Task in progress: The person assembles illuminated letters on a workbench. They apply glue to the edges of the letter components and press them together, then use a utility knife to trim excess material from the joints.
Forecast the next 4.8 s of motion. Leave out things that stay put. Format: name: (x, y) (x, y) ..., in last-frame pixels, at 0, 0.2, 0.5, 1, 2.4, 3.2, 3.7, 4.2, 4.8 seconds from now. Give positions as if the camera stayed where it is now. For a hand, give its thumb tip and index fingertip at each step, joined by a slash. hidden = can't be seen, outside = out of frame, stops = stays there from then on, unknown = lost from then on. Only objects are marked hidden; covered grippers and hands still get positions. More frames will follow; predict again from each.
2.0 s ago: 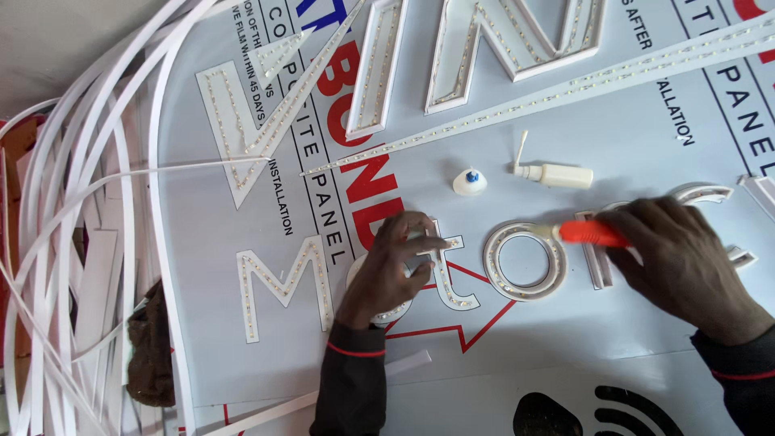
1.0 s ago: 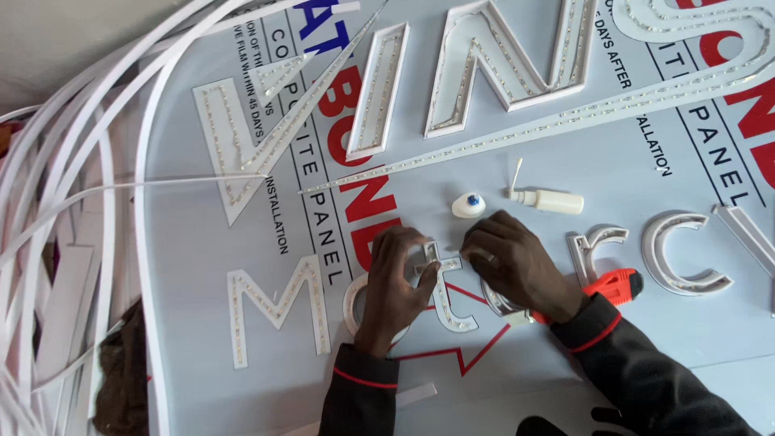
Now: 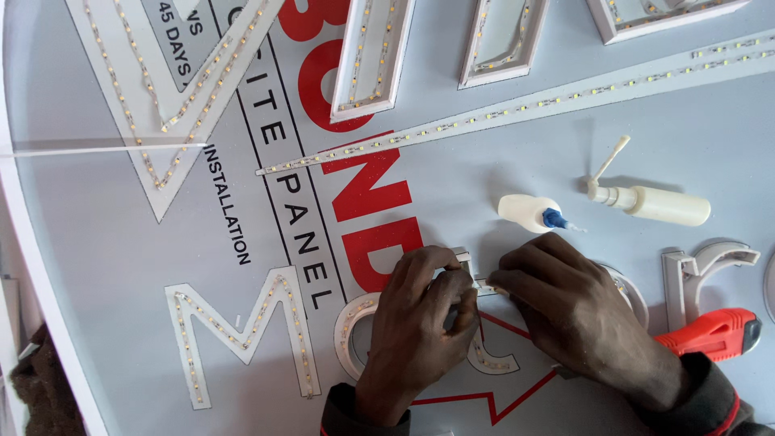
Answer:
glue bottle with blue nozzle: (530, 213) (530, 213) (530, 213) (530, 213) (530, 213) (530, 213) (530, 213) (544, 300) (561, 363)
left hand: (463, 289)/(462, 292) (458, 295)/(462, 302) (458, 292)/(461, 297) (467, 282)/(467, 285) (480, 284)/(471, 294) (477, 282)/(471, 286) (479, 290)/(470, 312) (472, 296)/(467, 304) (469, 296)/(472, 300)
right hand: (513, 286)/(488, 281) (509, 286)/(492, 286) (507, 287)/(488, 281) (506, 284)/(488, 283) (523, 275)/(505, 281) (522, 277)/(511, 280) (645, 227)/(652, 238) (573, 347)/(547, 291) (565, 395)/(579, 400)

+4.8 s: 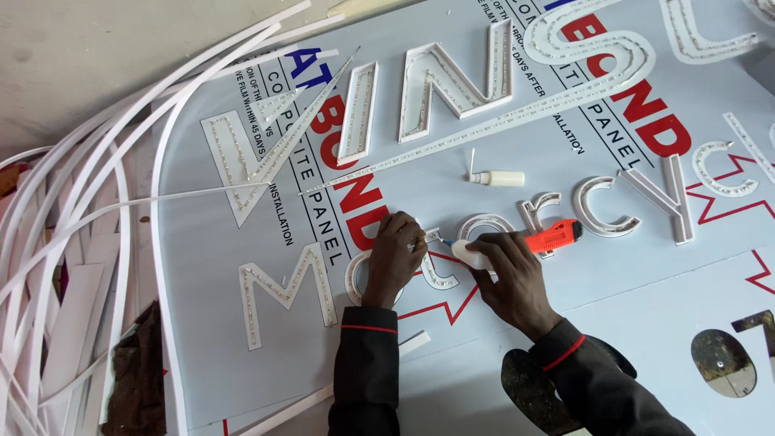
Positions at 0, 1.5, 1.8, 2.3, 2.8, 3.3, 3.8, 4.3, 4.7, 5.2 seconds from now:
glue bottle with blue nozzle: (470, 253) (458, 257) (459, 257) (467, 252) (465, 248) (463, 248) (465, 245) (456, 201) (444, 202) (444, 202)
cream spray bottle with long nozzle: (500, 178) (500, 178) (500, 178) (500, 178) (500, 178) (500, 178) (500, 178) (500, 178) (491, 181) (479, 237)
left hand: (421, 240)/(422, 239) (425, 238)/(425, 235) (425, 238)/(425, 234) (423, 236)/(424, 232) (420, 236)/(420, 223) (420, 240)/(420, 223) (420, 241)/(420, 223) (405, 229)/(410, 222) stops
right hand: (470, 260)/(468, 245) (466, 265)/(456, 253) (466, 265)/(457, 253) (470, 259)/(468, 247) (462, 254)/(465, 241) (459, 256)/(462, 241) (461, 254)/(472, 240) (446, 211)/(454, 192) (480, 203)/(483, 172) (467, 234)/(468, 247)

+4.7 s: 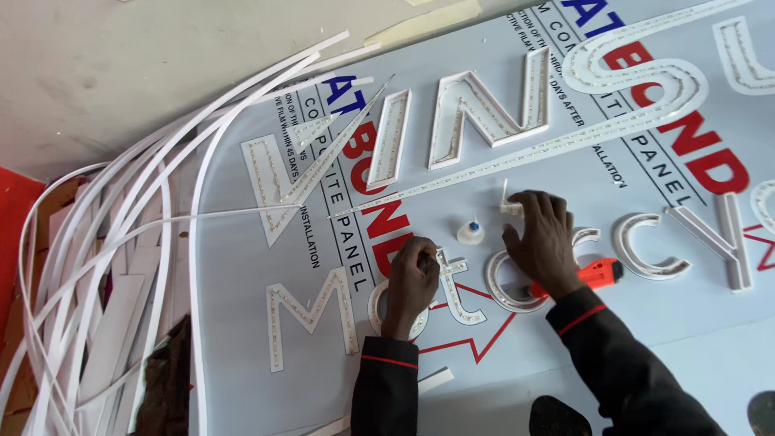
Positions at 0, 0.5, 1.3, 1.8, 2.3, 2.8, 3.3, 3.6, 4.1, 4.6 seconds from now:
orange utility knife: (586, 277) (586, 277) (586, 277) (586, 277) (586, 277) (586, 277) (586, 277) (568, 279) (494, 304) (492, 304)
glue bottle with blue nozzle: (471, 231) (471, 231) (471, 231) (471, 231) (495, 198) (502, 202) stops
cream spray bottle with long nozzle: (521, 208) (505, 270) (525, 244) (566, 182) stops
left hand: (430, 259)/(435, 253) (428, 255)/(432, 248) (439, 254)/(441, 250) (452, 254)/(446, 255) (454, 248)/(449, 244) (450, 248)/(447, 241) (448, 246)/(445, 241) (448, 249)/(444, 248) stops
right hand: (508, 232)/(512, 200) (493, 267)/(493, 279) (506, 247)/(516, 250) (498, 248)/(498, 222) (495, 205)/(493, 179) (522, 235)/(516, 224) (542, 241)/(537, 227) (563, 286)/(557, 266) (487, 299)/(479, 268) (485, 295)/(474, 267)

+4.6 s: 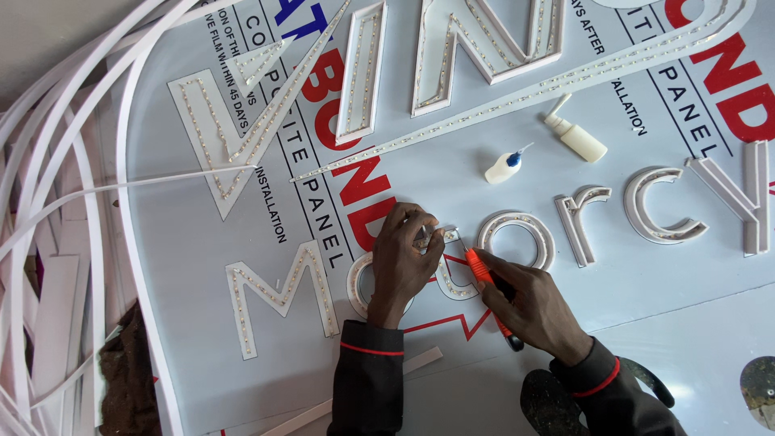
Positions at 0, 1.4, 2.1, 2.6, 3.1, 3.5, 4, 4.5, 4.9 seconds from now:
orange utility knife: (492, 294) (495, 290) (528, 297) (538, 303) (583, 271) (648, 232) (648, 240) stops
long white plastic edging strip: (297, 421) (297, 421) (297, 421) (297, 421) (297, 421) (273, 428) outside (290, 430) (348, 408)
left hand: (440, 230)/(434, 225) (441, 232)/(438, 226) (442, 232)/(444, 225) (441, 265)/(447, 252) (434, 363)/(426, 352) (433, 361)/(432, 361) (416, 337)/(421, 337) (414, 337)/(415, 334) (457, 284)/(460, 282)
right hand: (484, 284)/(471, 248) (489, 272)/(482, 244) (523, 294)/(523, 258) (534, 302)/(534, 267) (596, 270)/(583, 239) (641, 236)/(656, 202) (541, 292)/(530, 276) (439, 294)/(444, 290) (582, 262)/(580, 235)

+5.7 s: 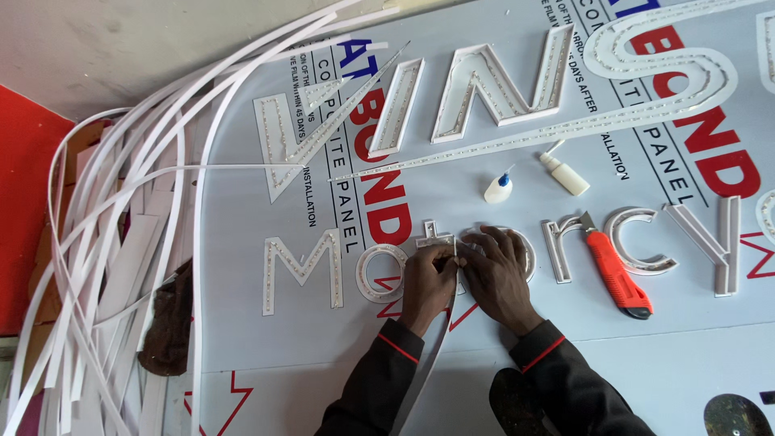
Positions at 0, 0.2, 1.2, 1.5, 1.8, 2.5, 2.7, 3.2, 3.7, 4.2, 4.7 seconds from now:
glue bottle with blue nozzle: (498, 189) (498, 189) (498, 189) (498, 189) (498, 189) (498, 189) (498, 189) (498, 189) (498, 190) (511, 225) (498, 233)
long white plastic edging strip: (421, 375) (438, 364) (452, 364) (452, 365) (453, 366) (451, 372) (451, 381) (446, 382) (449, 380) (450, 374) (450, 373)
left hand: (455, 256)/(462, 256) (451, 253)/(462, 251) (458, 254)/(460, 243) (459, 253)/(462, 243) (458, 254)/(459, 243) (460, 249)/(461, 243) (457, 253)/(456, 247) (455, 257)/(443, 245) stops
right hand: (460, 263)/(456, 251) (461, 263)/(454, 249) (467, 259)/(459, 245) (470, 256)/(461, 243) (471, 256)/(462, 243) (468, 265)/(461, 250) (467, 266)/(462, 255) (466, 268)/(460, 252) (490, 198)/(497, 174) (504, 232)/(517, 223) (484, 232)/(499, 229)

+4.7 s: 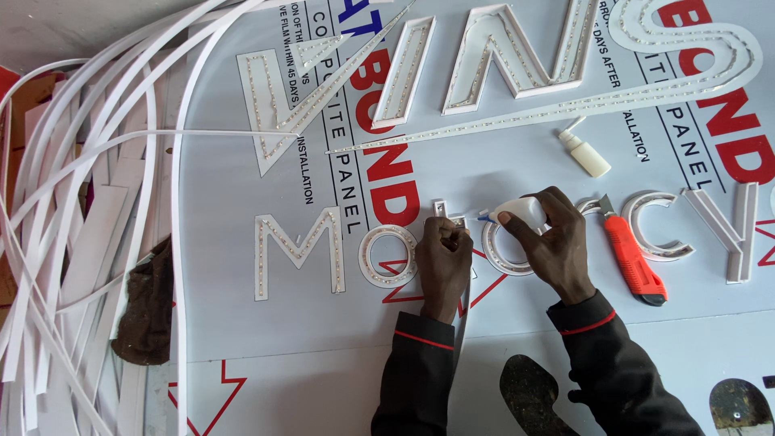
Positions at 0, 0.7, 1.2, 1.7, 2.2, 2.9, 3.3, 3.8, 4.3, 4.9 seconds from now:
orange utility knife: (631, 253) (631, 253) (631, 253) (631, 253) (631, 253) (631, 253) (631, 253) (632, 247) (635, 239) (536, 218)
glue bottle with blue nozzle: (517, 214) (520, 213) (522, 210) (503, 180) (486, 183) stops
cream spray bottle with long nozzle: (587, 156) (587, 156) (587, 156) (587, 156) (579, 145) (509, 207) (515, 199) (588, 168) stops
long white plastic edging strip: (457, 360) (457, 360) (457, 358) (458, 360) (460, 362) (460, 368) (458, 365) (454, 370) (455, 372) (462, 327)
right hand: (502, 214)/(517, 210) (506, 213)/(521, 209) (511, 210)/(524, 208) (486, 194)/(502, 160) (556, 160)/(577, 134) (496, 189)/(512, 223) (515, 190)/(513, 219) (612, 236)/(631, 210) (649, 233)/(631, 213) (516, 220)/(509, 211)

